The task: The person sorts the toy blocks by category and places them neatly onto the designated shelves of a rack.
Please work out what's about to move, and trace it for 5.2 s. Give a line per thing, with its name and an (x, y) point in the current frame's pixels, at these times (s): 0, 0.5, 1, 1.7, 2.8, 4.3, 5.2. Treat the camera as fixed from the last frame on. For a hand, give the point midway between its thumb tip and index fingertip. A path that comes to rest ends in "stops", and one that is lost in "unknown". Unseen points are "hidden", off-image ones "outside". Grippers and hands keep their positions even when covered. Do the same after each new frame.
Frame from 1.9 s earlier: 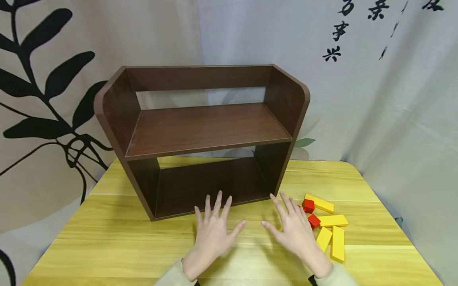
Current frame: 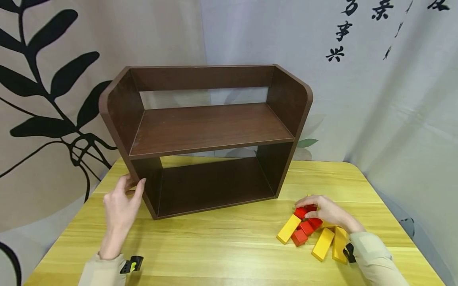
red cube block: (301, 212) (299, 212) (299, 211) (292, 189) (214, 140) (167, 135) (168, 135)
right hand: (295, 211) (295, 211) (295, 209) (290, 191) (211, 140) (168, 142) (215, 169)

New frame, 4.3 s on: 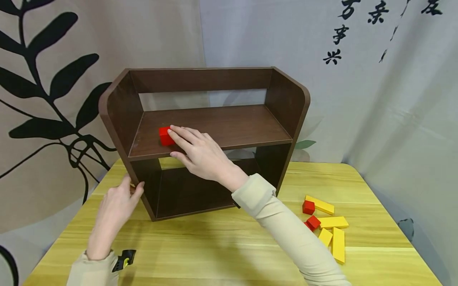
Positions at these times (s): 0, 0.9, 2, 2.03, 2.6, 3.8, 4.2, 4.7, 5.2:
red cube block: (308, 207) (308, 207) (308, 207) (308, 207) (309, 207) (288, 197) (270, 185) (251, 167) (232, 145)
right hand: (167, 143) (213, 170) (302, 204) (303, 204) (304, 206) (283, 198) (267, 188) (248, 169) (229, 147)

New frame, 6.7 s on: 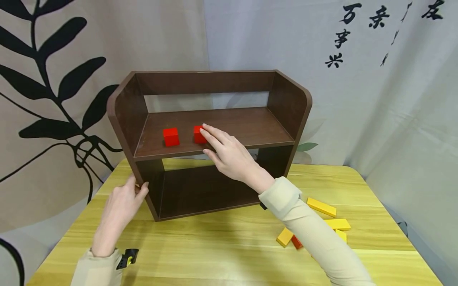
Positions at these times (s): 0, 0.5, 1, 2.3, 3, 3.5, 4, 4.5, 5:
red cube block: (315, 225) (315, 225) (315, 225) (315, 225) (317, 226) (314, 225) (313, 221) (304, 207) (293, 194)
right hand: (198, 141) (192, 142) (193, 143) (281, 199) (310, 224) (309, 225) (307, 220) (300, 205) (289, 194)

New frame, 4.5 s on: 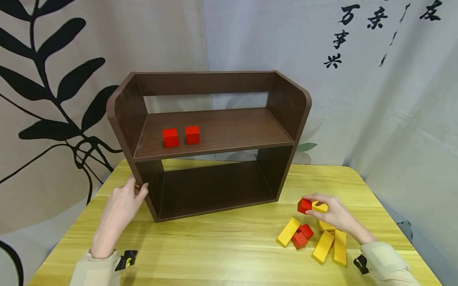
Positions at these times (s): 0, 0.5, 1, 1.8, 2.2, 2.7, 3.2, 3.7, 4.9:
red cube block: (304, 207) (293, 194) (269, 177) (227, 143) (218, 139) (216, 139) (214, 134) stops
right hand: (300, 205) (289, 194) (266, 180) (223, 143) (213, 137) (214, 140) (212, 139) (211, 139) (255, 174)

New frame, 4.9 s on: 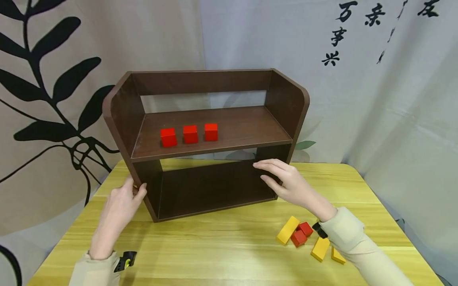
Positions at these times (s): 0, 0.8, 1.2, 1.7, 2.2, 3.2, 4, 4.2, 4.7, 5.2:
red cube block: (306, 229) (306, 229) (306, 229) (302, 227) (299, 212) (278, 176) (252, 140) (246, 139) (236, 136) (233, 135)
right hand: (254, 173) (297, 217) (300, 228) (298, 226) (295, 212) (276, 177) (249, 141) (242, 139) (234, 139) (231, 140)

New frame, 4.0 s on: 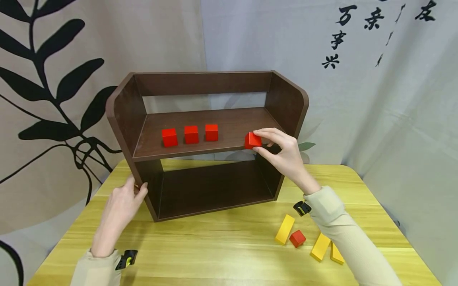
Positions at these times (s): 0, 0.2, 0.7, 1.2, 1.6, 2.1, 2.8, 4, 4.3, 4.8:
red cube block: (253, 141) (246, 139) (236, 137) (233, 136) (230, 132) stops
red cube block: (298, 238) (298, 238) (298, 238) (298, 238) (298, 238) (298, 238) (298, 238) (297, 237) (295, 236) (293, 228)
right hand: (250, 142) (243, 140) (234, 139) (231, 141) (228, 137) (233, 143) (263, 195) (291, 238) (289, 236) (287, 228)

